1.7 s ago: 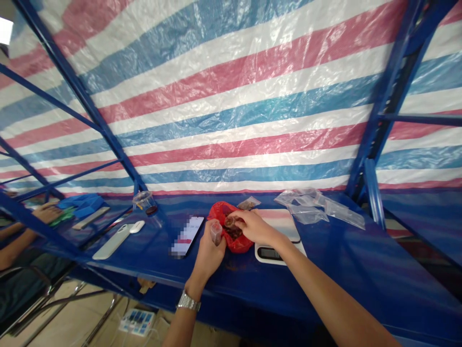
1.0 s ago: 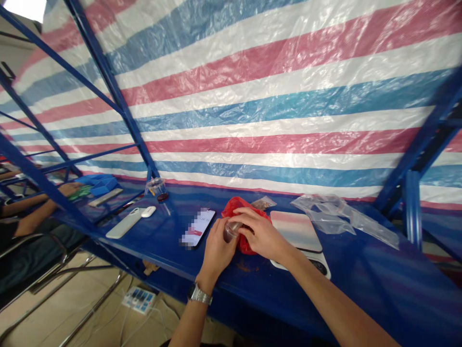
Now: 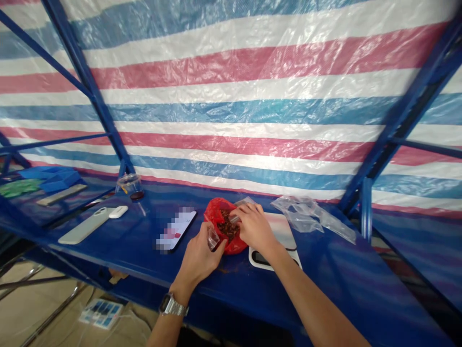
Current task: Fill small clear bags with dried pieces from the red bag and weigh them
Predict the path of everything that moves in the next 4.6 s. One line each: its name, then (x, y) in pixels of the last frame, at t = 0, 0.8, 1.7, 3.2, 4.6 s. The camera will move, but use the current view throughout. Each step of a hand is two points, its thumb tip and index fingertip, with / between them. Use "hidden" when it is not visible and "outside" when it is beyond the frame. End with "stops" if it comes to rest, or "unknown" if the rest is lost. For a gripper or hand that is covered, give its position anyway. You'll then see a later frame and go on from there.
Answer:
small clear zip bag: (212, 238) (214, 240) (209, 236) (202, 234) (206, 236)
small clear scoop cup: (235, 219) (232, 231) (216, 230) (229, 228) (215, 228)
left hand: (222, 241)/(216, 231) (221, 241)/(217, 233) (217, 237)/(213, 225) (210, 238)/(204, 228) (220, 234)/(213, 221)
right hand: (241, 225)/(231, 219) (239, 235)/(227, 234) (221, 230)/(208, 229) (236, 230)/(226, 227) (221, 227)/(210, 228)

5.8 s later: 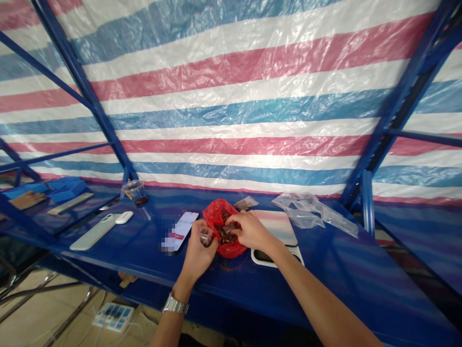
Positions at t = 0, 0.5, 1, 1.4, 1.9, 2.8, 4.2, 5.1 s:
small clear scoop cup: (229, 229) (228, 229) (226, 230) (227, 225) (218, 223) (217, 218) (230, 230) (226, 229)
left hand: (217, 237)/(209, 227) (211, 236)/(204, 227) (210, 237)/(204, 227) (211, 236)/(204, 226) (220, 235)/(215, 224) (217, 232)/(212, 226) (210, 234)/(203, 229) (212, 228)/(206, 228)
right hand: (234, 229)/(226, 228) (233, 230)/(225, 227) (227, 232)/(222, 228) (229, 227)/(221, 224) (224, 225)/(215, 220) (223, 220)/(215, 215) (231, 231)/(225, 227) (227, 233)/(220, 229)

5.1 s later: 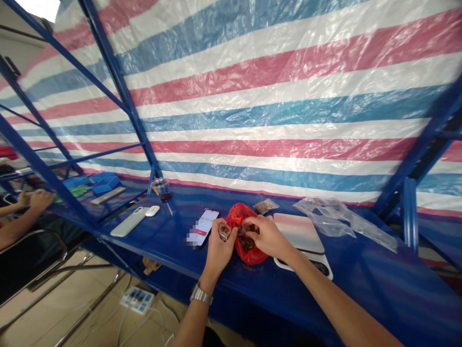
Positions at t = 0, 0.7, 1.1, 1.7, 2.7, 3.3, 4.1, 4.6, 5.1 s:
small clear zip bag: (224, 232) (233, 233) (232, 236) (230, 234) (243, 236) (241, 234) (243, 228) (239, 230) (239, 231)
red plastic bag of dried pieces: (246, 236) (246, 236) (246, 236) (246, 236) (263, 241) (260, 241) stops
left hand: (235, 228)/(228, 226) (245, 234)/(238, 223) (243, 234)/(237, 223) (240, 232)/(235, 225) (241, 241)/(251, 235) (245, 239)/(251, 225) (252, 229)/(245, 217) (240, 222)/(239, 221) (237, 220)/(242, 219)
right hand: (248, 233)/(241, 228) (245, 228)/(238, 220) (243, 228)/(232, 225) (259, 227)/(245, 225) (261, 214)/(251, 215) (259, 220)/(248, 221) (252, 221)/(246, 219) (250, 219)/(246, 218) (248, 218)/(244, 210)

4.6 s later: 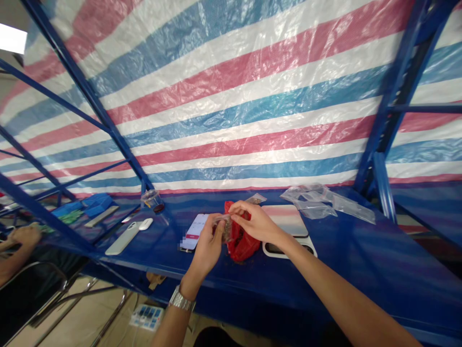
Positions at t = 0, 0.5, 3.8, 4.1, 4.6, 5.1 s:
small clear zip bag: (224, 228) (224, 230) (237, 216) (236, 215) (237, 210) (234, 218)
right hand: (233, 216)/(230, 216) (231, 216)/(226, 208) (239, 208)/(236, 198) (240, 202)/(240, 194) (243, 200)/(243, 192) (237, 205)/(239, 197)

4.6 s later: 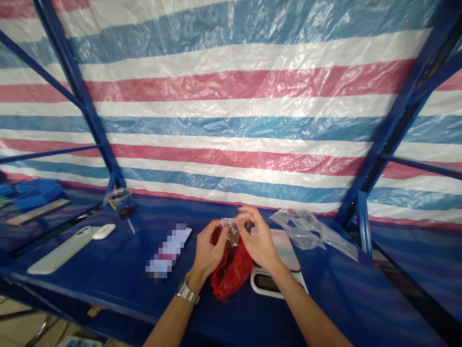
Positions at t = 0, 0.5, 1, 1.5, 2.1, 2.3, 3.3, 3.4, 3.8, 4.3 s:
small clear zip bag: (232, 234) (227, 243) (229, 240) (231, 241) (271, 246) (275, 249) (275, 249) (275, 249) (275, 249) (273, 245)
red plastic bag of dried pieces: (231, 265) (231, 265) (231, 265) (231, 265) (231, 259) (229, 256) (223, 241) stops
left hand: (227, 228)/(231, 227) (221, 227)/(225, 231) (224, 227)/(226, 227) (227, 228)/(228, 230) (221, 237)/(229, 234) (215, 235)/(221, 226) (202, 229)/(204, 215) (202, 229)/(202, 216) (200, 230)/(199, 217) (203, 231)/(204, 222)
right hand: (239, 221)/(239, 211) (232, 227)/(234, 217) (232, 226)/(234, 215) (232, 227)/(235, 215) (267, 228)/(260, 216) (252, 231)/(246, 221) (260, 212)/(256, 214) (264, 211)/(261, 214) (266, 226)/(267, 220) (263, 235)/(259, 223)

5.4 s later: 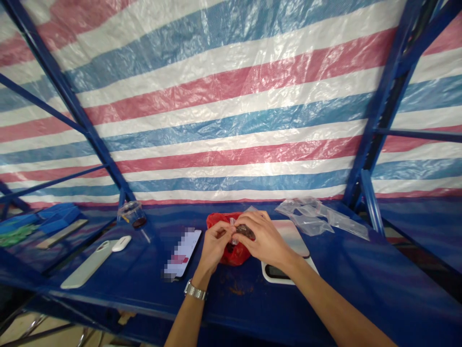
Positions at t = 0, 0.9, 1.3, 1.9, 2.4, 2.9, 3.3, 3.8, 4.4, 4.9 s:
small clear zip bag: (243, 232) (236, 226) (241, 228) (239, 230) (235, 226) (228, 225) (234, 232) stops
left hand: (236, 228)/(233, 233) (223, 222)/(222, 224) (234, 237)/(234, 220) (234, 237)/(235, 223) (233, 228)/(224, 215) (227, 222)/(230, 213) (229, 225)/(237, 221) (229, 230)/(236, 218) (228, 226)/(234, 224) (227, 224)/(230, 223)
right hand: (235, 235)/(234, 230) (239, 232)/(236, 219) (244, 229)/(238, 222) (243, 231)/(237, 224) (237, 231)/(235, 224) (239, 227)/(234, 219) (242, 221)/(240, 226) (241, 220)/(240, 225) (240, 222)/(236, 223) (242, 222)/(242, 226)

